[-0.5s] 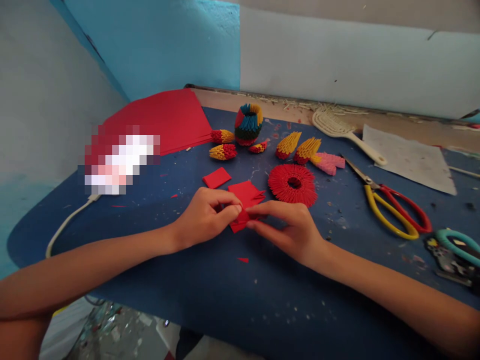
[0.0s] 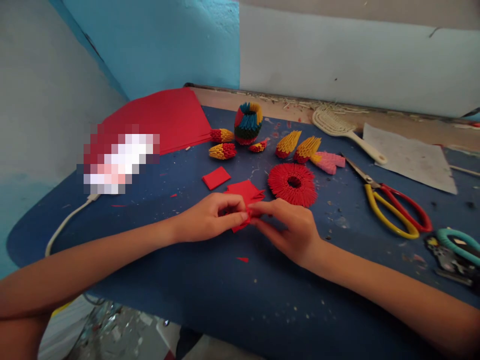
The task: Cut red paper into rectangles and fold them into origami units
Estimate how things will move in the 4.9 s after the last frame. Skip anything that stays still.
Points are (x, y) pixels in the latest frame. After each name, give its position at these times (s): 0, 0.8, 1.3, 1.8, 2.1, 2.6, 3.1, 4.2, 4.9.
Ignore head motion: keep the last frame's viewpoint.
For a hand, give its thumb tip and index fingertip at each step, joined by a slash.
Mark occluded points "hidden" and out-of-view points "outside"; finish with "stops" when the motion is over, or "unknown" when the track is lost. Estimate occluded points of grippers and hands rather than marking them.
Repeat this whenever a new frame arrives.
folded red paper unit: (249, 212) (249, 216) (264, 194) stops
small red paper piece: hidden hidden (244, 203) (242, 201) (243, 210) (240, 212) (243, 208) (247, 215) (246, 215)
left hand: (249, 215)/(240, 224) (244, 222)/(243, 226) (244, 214)/(244, 197) (236, 200)/(236, 201) (236, 202)/(242, 203) (247, 231)/(249, 210) (247, 219)/(250, 207) (253, 226)/(248, 230) (251, 207)/(247, 219)
right hand: (253, 220)/(249, 214) (259, 219)/(250, 219) (272, 194)/(270, 195) (273, 195)/(268, 186) (260, 225)/(246, 223) (260, 222)/(251, 219) (253, 215)/(249, 210) (254, 216)/(252, 216) (257, 213)/(259, 202)

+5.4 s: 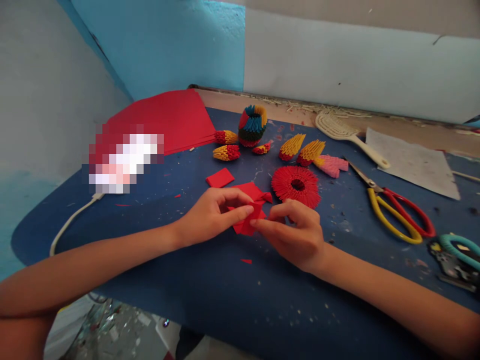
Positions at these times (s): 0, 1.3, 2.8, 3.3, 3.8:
small red paper piece: (253, 215) (255, 218) (258, 230) (254, 230) (253, 231)
left hand: (254, 209)/(255, 210) (249, 223)/(252, 226) (251, 233)/(251, 237) (136, 131)/(155, 130) (106, 150)/(114, 147)
right hand: (260, 225)/(252, 225) (260, 225)/(255, 226) (260, 228)/(256, 232) stops

